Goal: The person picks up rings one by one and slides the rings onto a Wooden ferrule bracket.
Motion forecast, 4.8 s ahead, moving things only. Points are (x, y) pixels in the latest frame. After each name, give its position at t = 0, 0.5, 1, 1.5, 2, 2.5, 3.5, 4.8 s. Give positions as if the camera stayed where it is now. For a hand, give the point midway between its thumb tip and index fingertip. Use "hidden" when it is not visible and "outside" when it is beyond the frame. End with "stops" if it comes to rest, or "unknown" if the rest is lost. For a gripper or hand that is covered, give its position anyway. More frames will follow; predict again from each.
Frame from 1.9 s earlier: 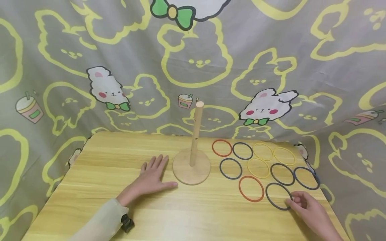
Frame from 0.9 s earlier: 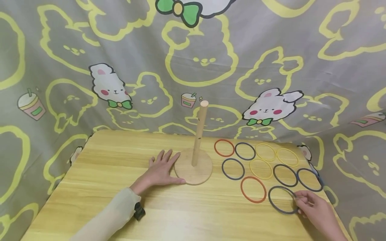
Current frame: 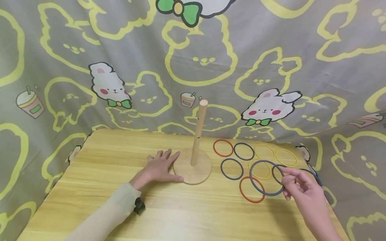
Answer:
blue plastic ring: (267, 178) (252, 151) (232, 129) (215, 110) (200, 120) (197, 140) (193, 165) (194, 166)
right hand: (283, 175) (268, 149) (249, 125) (231, 107) (215, 117) (210, 138) (203, 162) (232, 171)

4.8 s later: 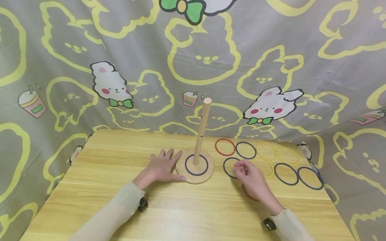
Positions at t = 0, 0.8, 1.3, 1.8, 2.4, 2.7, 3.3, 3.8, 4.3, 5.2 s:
red plastic ring: (255, 188) (255, 188) (256, 190) (254, 196) (236, 189) (227, 180) (214, 158) (209, 125) (206, 112) (201, 140)
right hand: (235, 170) (268, 189) (269, 191) (264, 190) (246, 182) (239, 175) (229, 151) (226, 121) (222, 109) (212, 139)

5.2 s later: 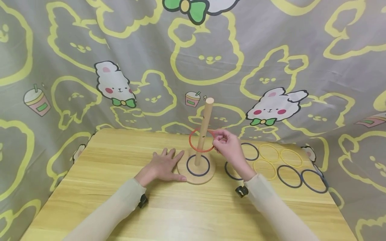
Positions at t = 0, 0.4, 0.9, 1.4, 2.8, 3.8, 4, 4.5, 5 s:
red plastic ring: (203, 140) (200, 152) (199, 161) (198, 164) stops
blue plastic ring: (236, 169) (236, 169) (236, 169) (236, 169) (237, 169) (233, 174) (232, 176) (233, 171) (233, 156)
right hand: (214, 139) (211, 150) (209, 161) (207, 164) (246, 165) (243, 170) (242, 171) (245, 168) (246, 154)

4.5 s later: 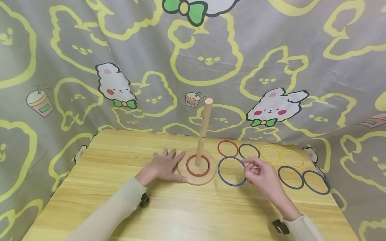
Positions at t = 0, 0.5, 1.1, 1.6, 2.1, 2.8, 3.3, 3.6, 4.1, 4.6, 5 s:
blue plastic ring: (233, 171) (232, 156) (226, 130) (216, 113) (209, 117) (200, 145) (199, 159) (198, 162) stops
right hand: (245, 169) (246, 155) (242, 128) (233, 112) (224, 116) (213, 143) (210, 157) (208, 158) (207, 160) (208, 161) (218, 158)

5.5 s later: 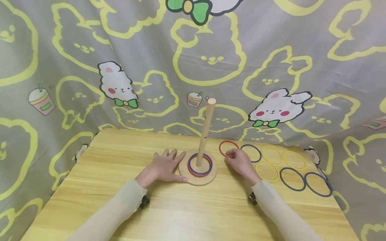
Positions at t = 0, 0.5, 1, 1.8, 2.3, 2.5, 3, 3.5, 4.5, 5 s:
red plastic ring: (229, 149) (228, 153) (226, 152) (226, 159) (225, 145) (224, 139) (220, 117) (215, 111) (205, 145) (203, 155)
right hand: (226, 158) (225, 162) (230, 155) (237, 152) (239, 140) (240, 133) (236, 112) (230, 106) (215, 140) (212, 151)

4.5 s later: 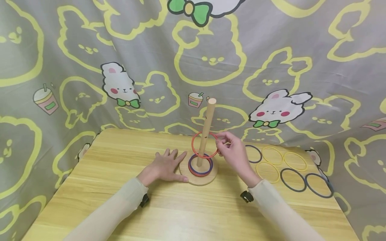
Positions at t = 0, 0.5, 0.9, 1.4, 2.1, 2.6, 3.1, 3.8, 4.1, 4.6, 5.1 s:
red plastic ring: (206, 145) (203, 155) (201, 161) stops
blue plastic ring: (252, 154) (252, 154) (252, 154) (252, 154) (252, 154) (252, 154) (251, 153) (245, 154) (239, 155) (235, 159) (233, 167)
right hand: (216, 140) (213, 151) (211, 156) (211, 160) (216, 158) (236, 155) (248, 160) (243, 162) (240, 159) (239, 162) (242, 162)

